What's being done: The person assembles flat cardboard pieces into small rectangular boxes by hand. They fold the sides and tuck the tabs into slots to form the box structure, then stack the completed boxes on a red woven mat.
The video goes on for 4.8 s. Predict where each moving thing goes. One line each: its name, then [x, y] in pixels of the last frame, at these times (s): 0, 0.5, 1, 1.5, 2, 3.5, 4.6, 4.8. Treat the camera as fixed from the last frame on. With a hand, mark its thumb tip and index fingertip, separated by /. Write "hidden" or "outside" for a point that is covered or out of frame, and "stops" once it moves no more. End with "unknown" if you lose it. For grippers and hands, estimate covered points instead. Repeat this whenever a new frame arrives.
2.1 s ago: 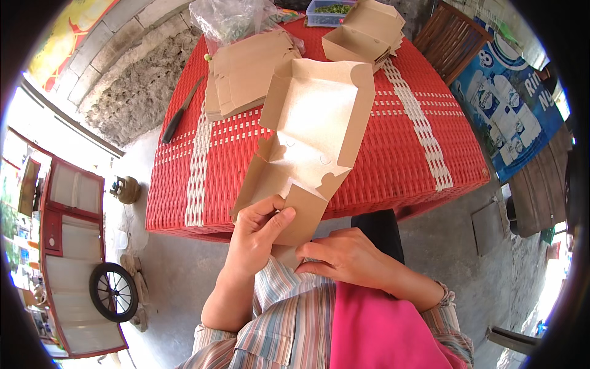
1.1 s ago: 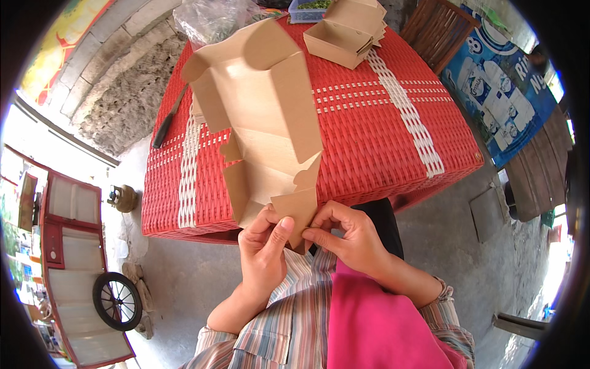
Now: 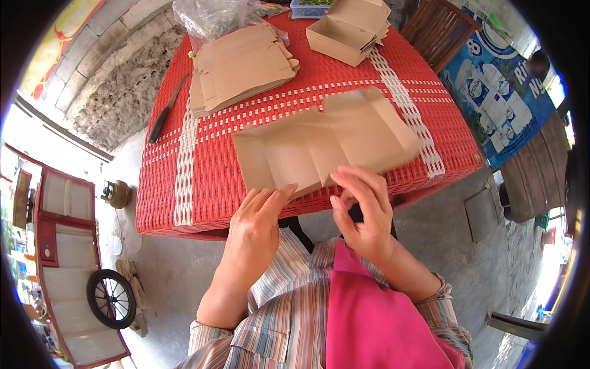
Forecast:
brown cardboard food box: [324, 148] [326, 143] [336, 141] [308, 151] [303, 151] [291, 148] [295, 160] [275, 166]
left hand: [274, 209]/[290, 184] [289, 201]/[300, 177] [312, 219]/[302, 192] [308, 215]/[297, 188] [309, 215]/[300, 189] [300, 197]/[299, 177] [226, 163]/[219, 143] [165, 194]/[145, 175]
right hand: [338, 197]/[337, 173] [328, 193]/[332, 181] [346, 184]/[368, 159] [331, 196]/[343, 191] [333, 197]/[337, 194] [338, 209]/[329, 180] [312, 201]/[336, 142] [300, 202]/[309, 177]

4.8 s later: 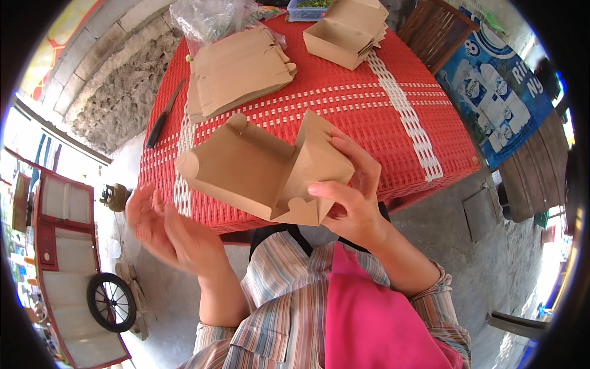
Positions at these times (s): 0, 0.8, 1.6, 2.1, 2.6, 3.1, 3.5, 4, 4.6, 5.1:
brown cardboard food box: [275, 173] [277, 164] [283, 150] [276, 152] [281, 157] [280, 171] [273, 152] [277, 169] [273, 180] [273, 178]
left hand: [165, 201]/[145, 181] [277, 188]/[277, 187] [276, 187]/[279, 191] [274, 186]/[275, 192] [275, 186]/[275, 191] [311, 222]/[315, 201] [291, 215]/[295, 205] [310, 220]/[298, 206] [291, 206]/[286, 192] [290, 204]/[289, 194]
right hand: [299, 207]/[308, 184] [300, 221]/[303, 205] [313, 201]/[321, 197] [313, 199]/[318, 193] [315, 201]/[318, 197] [311, 219]/[318, 195] [323, 201]/[334, 194] [329, 201]/[336, 193] [322, 211]/[319, 210] [324, 205]/[313, 191]

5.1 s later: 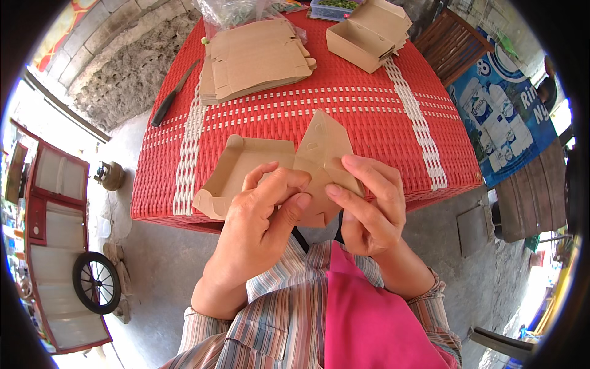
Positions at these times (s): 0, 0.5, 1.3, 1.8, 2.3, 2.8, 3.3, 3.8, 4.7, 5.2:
brown cardboard food box: [290, 168] [292, 165] [318, 142] [320, 149] [315, 166] [301, 171] [300, 171] [300, 169] [295, 175] [329, 168]
left hand: [305, 197]/[306, 186] [306, 193]/[311, 184] [272, 199]/[283, 191] [235, 125]/[245, 91] [321, 182]/[312, 158] [338, 174]/[334, 167] [329, 174]/[317, 161] [330, 172]/[322, 163] [326, 180]/[332, 170] [314, 214]/[320, 199]
right hand: [338, 201]/[331, 185] [332, 197]/[334, 171] [382, 154]/[391, 125] [395, 136]/[399, 94] [353, 159]/[374, 125] [349, 168]/[363, 158] [348, 173]/[355, 163] [350, 175]/[359, 163] [345, 177]/[367, 163] [383, 141]/[401, 157]

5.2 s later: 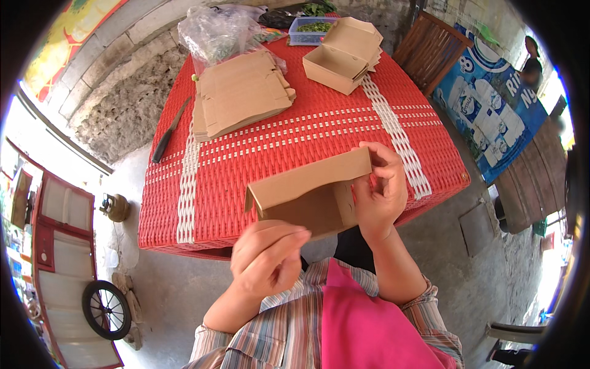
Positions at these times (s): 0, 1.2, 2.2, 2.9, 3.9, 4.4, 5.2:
brown cardboard food box: [309, 192] [322, 182] [317, 180] [318, 180] [321, 177] stops
left hand: [295, 235]/[295, 221] [272, 199]/[261, 188] [279, 203]/[273, 195] [283, 201]/[274, 193] [287, 196]/[276, 187] stops
right hand: [357, 161]/[374, 174] [280, 199]/[281, 180] [300, 194]/[303, 189] [298, 195]/[303, 190] [299, 196]/[302, 190] [300, 194]/[303, 188] [300, 191]/[301, 186]

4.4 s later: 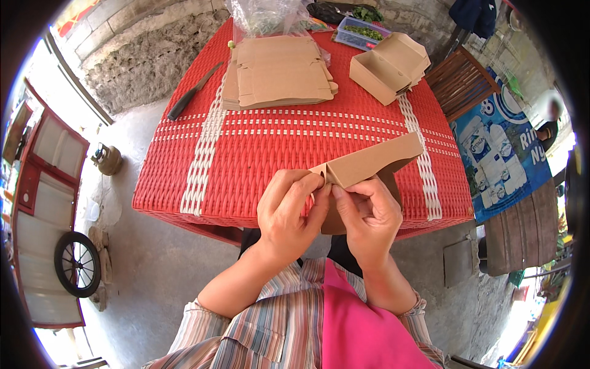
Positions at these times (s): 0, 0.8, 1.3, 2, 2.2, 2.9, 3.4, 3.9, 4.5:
left hand: [322, 186]/[319, 178] [323, 185]/[319, 179] [319, 178]/[317, 169] [317, 178]/[318, 169] [317, 178]/[320, 169] [322, 188]/[322, 178] [325, 192]/[320, 184] [330, 190]/[318, 185] [334, 186]/[352, 162]
right hand: [337, 189]/[343, 185] [338, 187]/[342, 182] [336, 186]/[338, 173] [337, 184]/[337, 169] [342, 187]/[343, 170] [336, 193]/[341, 177] [338, 189]/[340, 173] [335, 188]/[336, 173] [337, 191]/[334, 174]

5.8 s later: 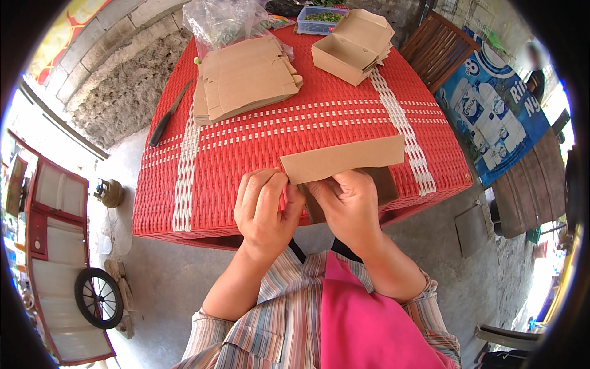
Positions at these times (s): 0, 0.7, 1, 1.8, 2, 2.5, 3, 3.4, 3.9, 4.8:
brown cardboard food box: [343, 173] [315, 186] [313, 188] [333, 217] [328, 223] [323, 242] [325, 242] [320, 234] [344, 198] [307, 204]
left hand: [283, 182]/[284, 174] [254, 164]/[250, 126] [242, 168]/[244, 122] [275, 200]/[284, 161] [277, 191]/[280, 165] [265, 204]/[275, 202] [267, 204]/[262, 237] [270, 187]/[272, 198] [250, 278]/[276, 154] [276, 267]/[264, 171]
right hand: [308, 178]/[304, 170] [331, 211]/[320, 188] [385, 175]/[382, 140] [388, 173]/[363, 154] [375, 176]/[364, 158] [371, 189]/[371, 188] [356, 180]/[354, 187] [365, 170]/[361, 177] [436, 153]/[419, 154] [330, 191]/[321, 170]

